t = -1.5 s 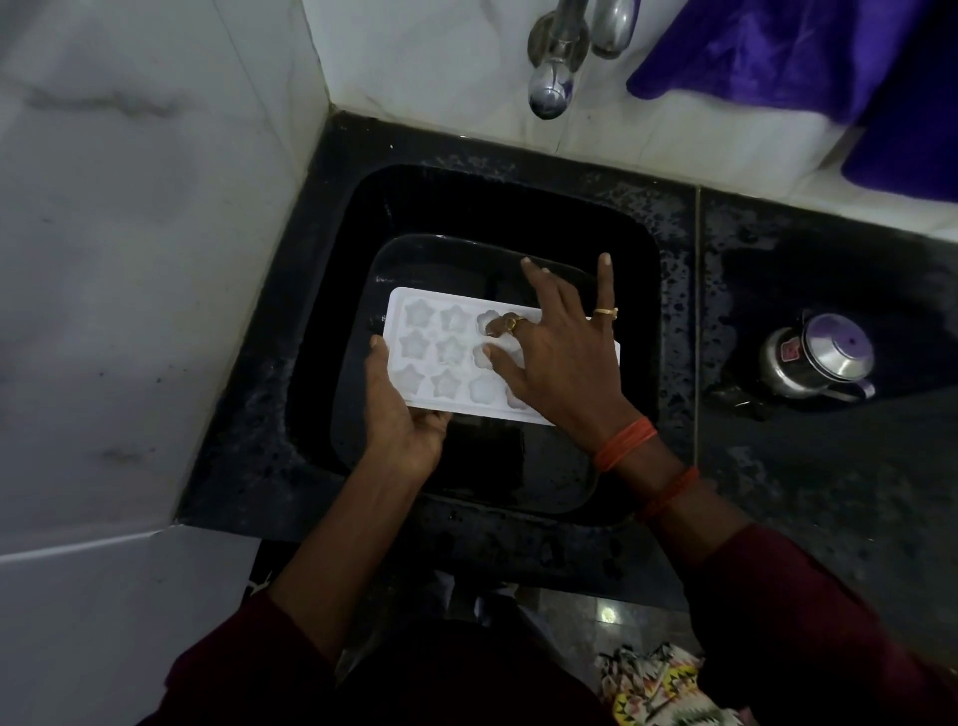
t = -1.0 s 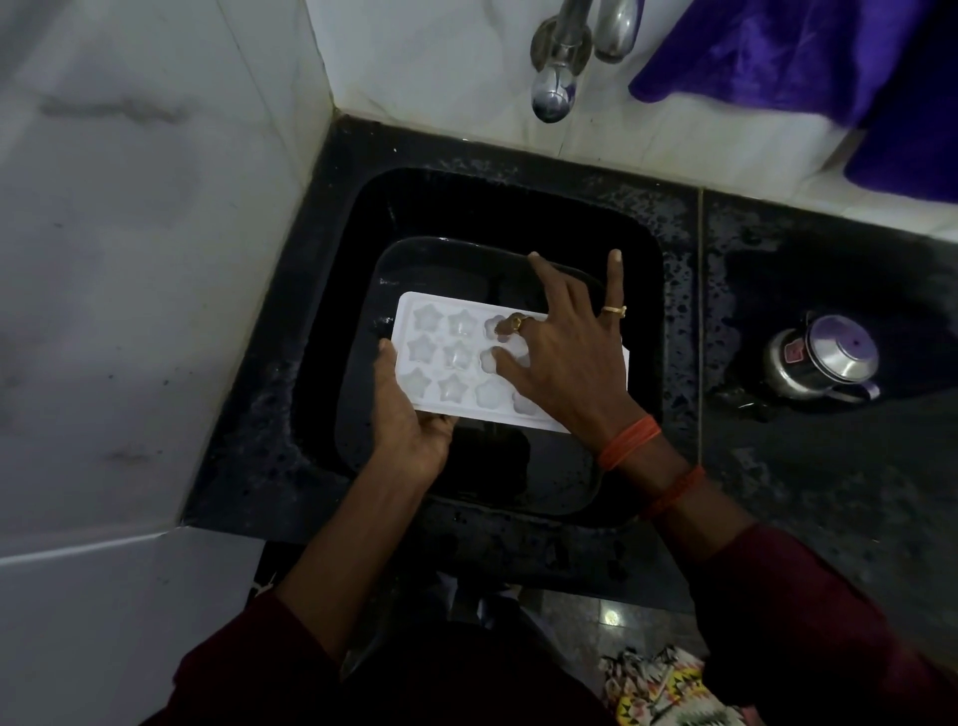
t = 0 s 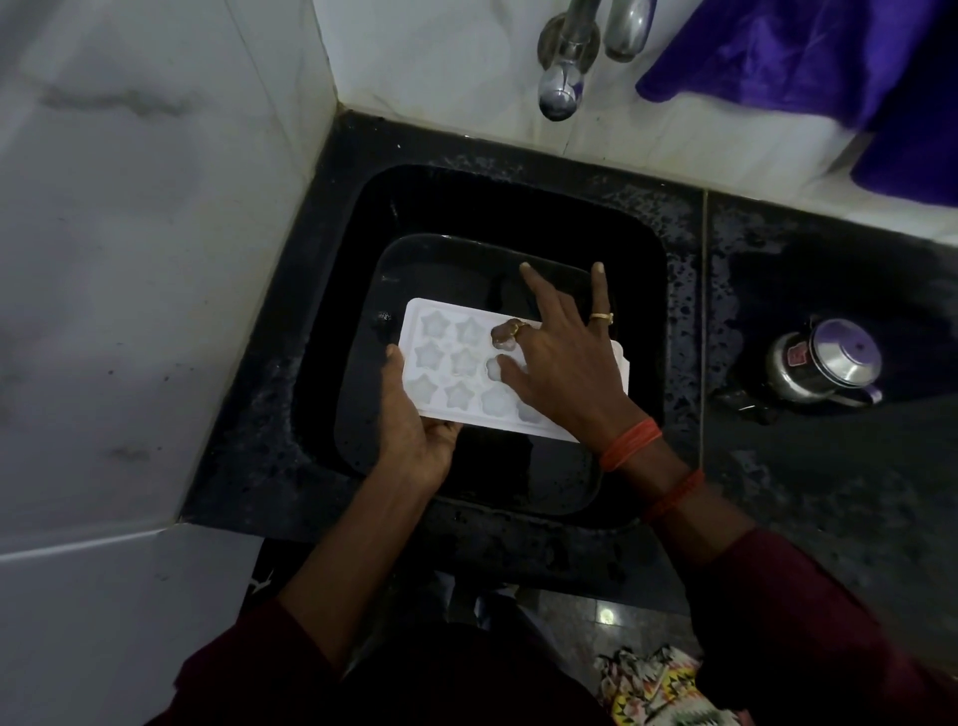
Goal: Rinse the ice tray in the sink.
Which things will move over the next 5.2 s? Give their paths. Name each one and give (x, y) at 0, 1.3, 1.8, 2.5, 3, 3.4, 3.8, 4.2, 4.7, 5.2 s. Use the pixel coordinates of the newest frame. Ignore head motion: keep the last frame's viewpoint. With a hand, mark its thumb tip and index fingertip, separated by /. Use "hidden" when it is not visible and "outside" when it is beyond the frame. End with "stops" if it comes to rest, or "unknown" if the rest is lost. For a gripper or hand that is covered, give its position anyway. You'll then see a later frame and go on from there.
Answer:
white ice tray: (515, 370) (520, 365) (519, 366) (518, 363) (516, 362) (519, 360) (516, 357) (505, 353) (511, 357) (506, 361)
right hand: (498, 362)/(508, 344) (509, 350)/(486, 320) (509, 350)/(486, 321) (502, 347)/(485, 319) (494, 350)/(473, 314) (470, 338)/(463, 324) (468, 340)/(471, 348) (473, 342)/(458, 345) (479, 348)/(483, 351) (484, 366)/(468, 352)

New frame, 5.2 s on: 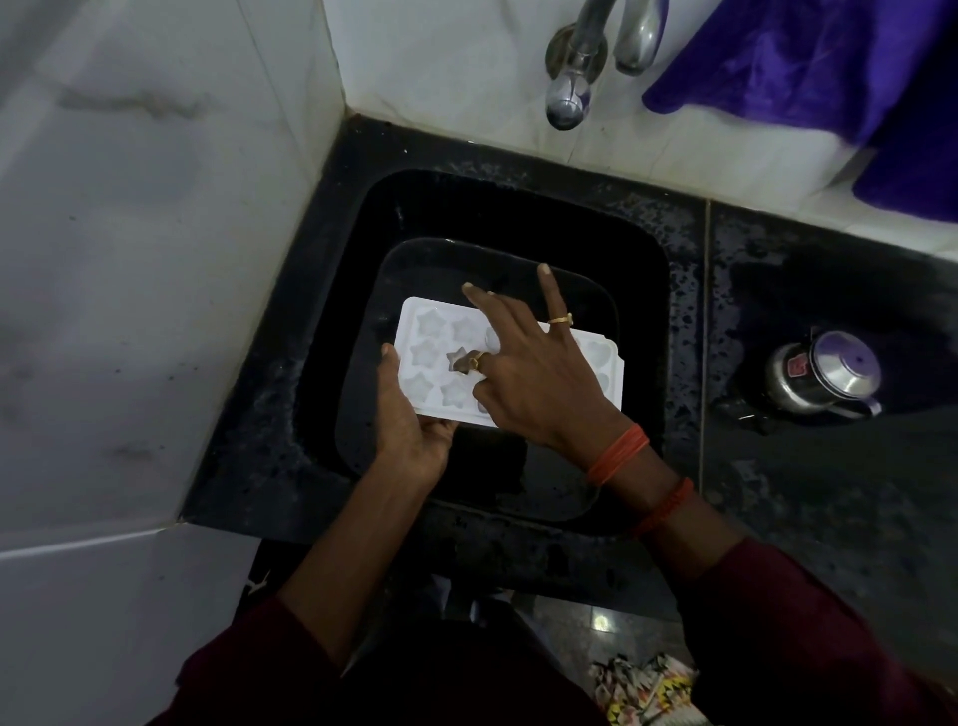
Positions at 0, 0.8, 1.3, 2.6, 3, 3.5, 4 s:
left hand: (396, 343)/(443, 345) (398, 331)/(444, 335) (387, 335)/(440, 340) (404, 330)/(452, 351) (397, 321)/(454, 338) (401, 321)/(460, 348) (399, 331)/(453, 343)
right hand: (487, 372)/(472, 357) (464, 384)/(460, 381) (443, 403)/(455, 382) (428, 393)/(434, 376) (429, 387)/(417, 366) (439, 386)/(429, 361) (436, 393)/(433, 372)

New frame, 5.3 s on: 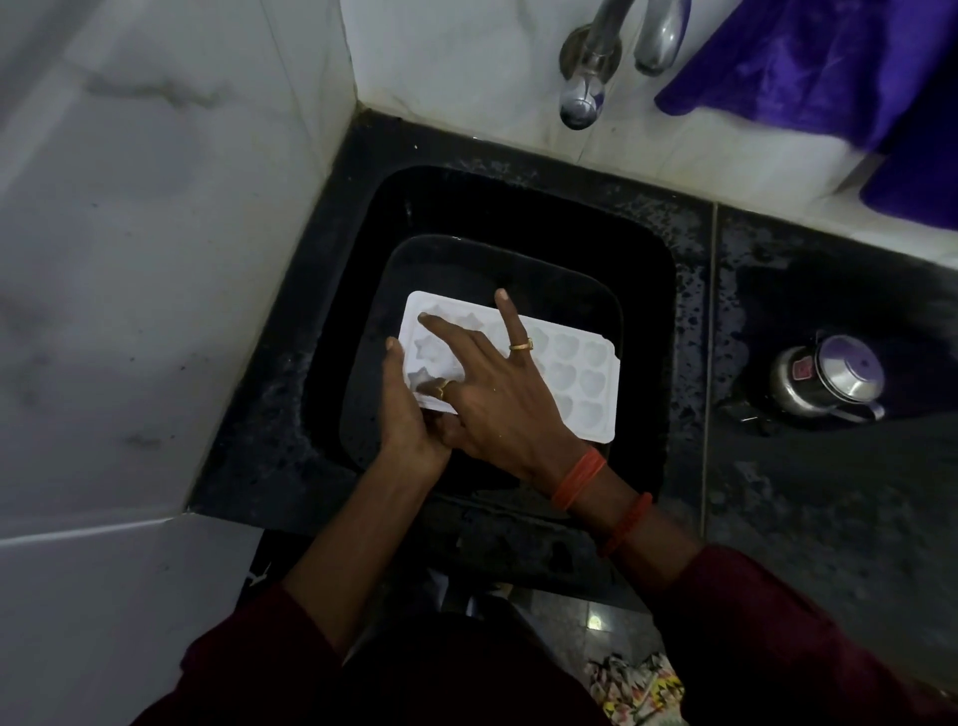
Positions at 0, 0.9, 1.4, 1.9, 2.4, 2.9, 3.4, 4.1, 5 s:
white ice tray: (509, 364) (507, 361) (512, 362) (514, 364) (518, 363) (519, 361) (520, 363) (518, 361) (515, 337)
left hand: (405, 335)/(454, 354) (395, 336)/(450, 347) (400, 336)/(457, 343) (406, 337)/(453, 353) (404, 340)/(447, 342) (409, 336)/(456, 342) (413, 335)/(459, 340) (383, 328)/(456, 343) (386, 322)/(443, 318)
right hand: (434, 391)/(438, 382) (412, 405)/(423, 348) (418, 400)/(435, 345) (436, 398)/(446, 345) (437, 401)/(444, 320) (436, 406)/(445, 309) (435, 405)/(453, 299) (434, 337)/(413, 308) (457, 342)/(465, 285)

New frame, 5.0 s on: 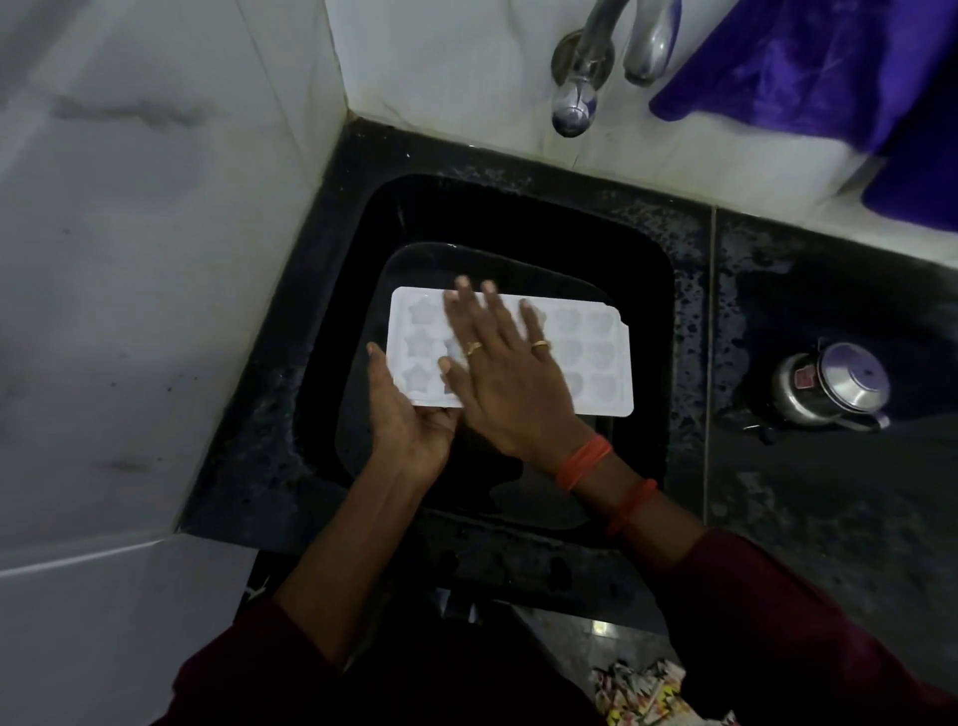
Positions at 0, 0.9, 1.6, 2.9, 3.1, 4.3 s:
white ice tray: (509, 350) (510, 356) (509, 357) (532, 271) (531, 269) (555, 268)
left hand: (377, 337)/(436, 332) (405, 339)/(446, 338) (432, 321)/(454, 353) (460, 290)/(436, 226) (462, 290)/(437, 223) (487, 273)/(464, 220)
right hand: (449, 358)/(457, 298) (612, 354)/(599, 341) (603, 339)/(579, 360) (585, 100)/(570, 111) (580, 100)/(583, 109) (491, 268)/(498, 221)

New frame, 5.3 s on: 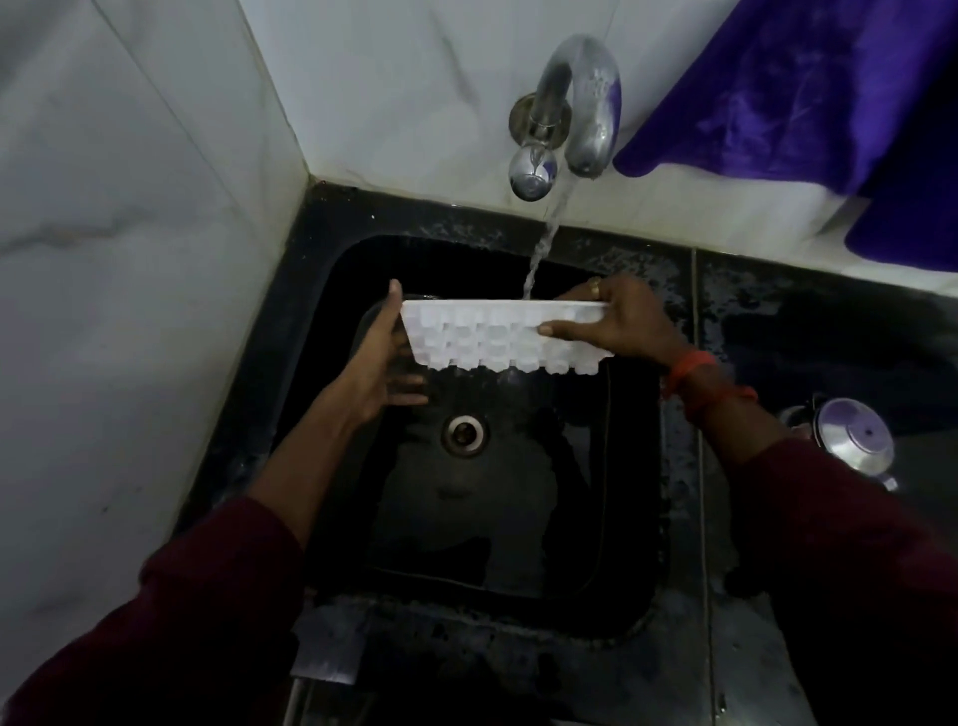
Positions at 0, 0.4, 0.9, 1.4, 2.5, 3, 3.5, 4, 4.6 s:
white ice tray: (506, 334) (526, 337) (525, 356) (507, 342) (483, 331) (499, 331) (485, 338) (475, 347) (452, 366)
left hand: (397, 286)/(441, 326) (432, 302)/(461, 320) (434, 340)/(463, 345) (415, 319)/(442, 329) (400, 320)/(421, 327) (412, 326)/(431, 335) (398, 312)/(417, 330) (388, 329)/(409, 339) (373, 338)/(391, 346)
right hand: (543, 326)/(551, 308) (561, 288)/(562, 282) (436, 349)/(438, 303) (520, 316)/(545, 275) (545, 301)/(563, 258) (597, 257)/(587, 273) (555, 174)/(550, 193) (536, 162)/(523, 194) (552, 344)/(540, 366)

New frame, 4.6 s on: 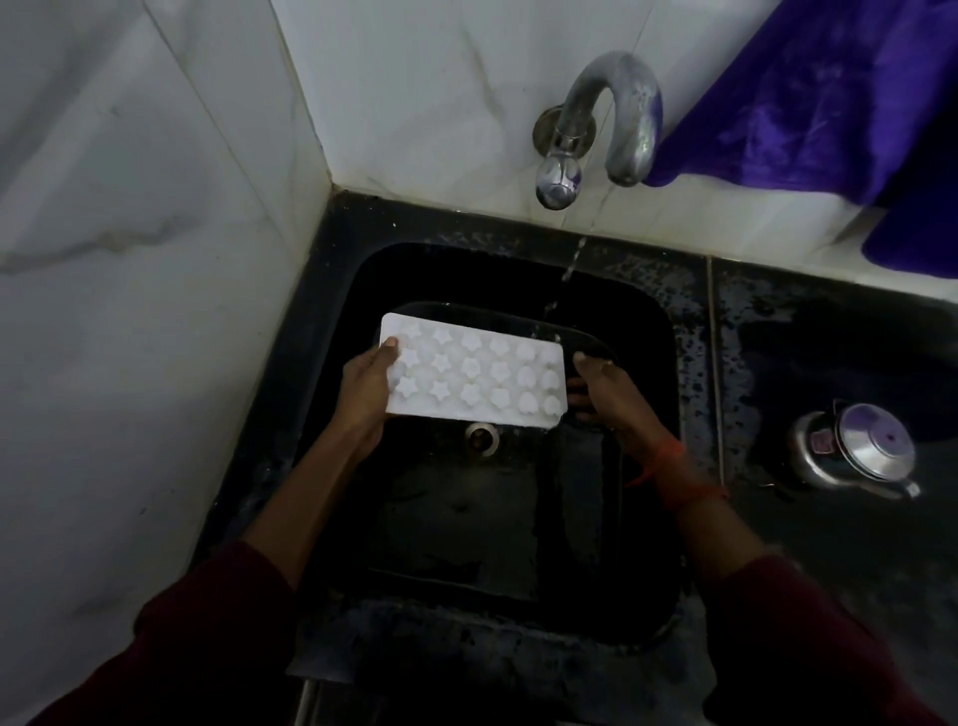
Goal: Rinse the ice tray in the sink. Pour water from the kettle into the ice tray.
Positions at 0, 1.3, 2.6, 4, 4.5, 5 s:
white ice tray: (474, 371) (527, 364) (592, 456) (870, 571) stops
small steel kettle with purple lid: (853, 448) (853, 448) (853, 448) (853, 448) (858, 451) outside
left hand: (398, 344)/(415, 351) (403, 332)/(381, 254) (479, 429)/(476, 380) (736, 528)/(720, 507) (733, 538)/(726, 510) (736, 543)/(735, 521)
right hand: (573, 350)/(560, 372) (677, 382)/(670, 359) (713, 462)/(722, 441) (934, 468)/(926, 509) (922, 478)/(901, 497) outside

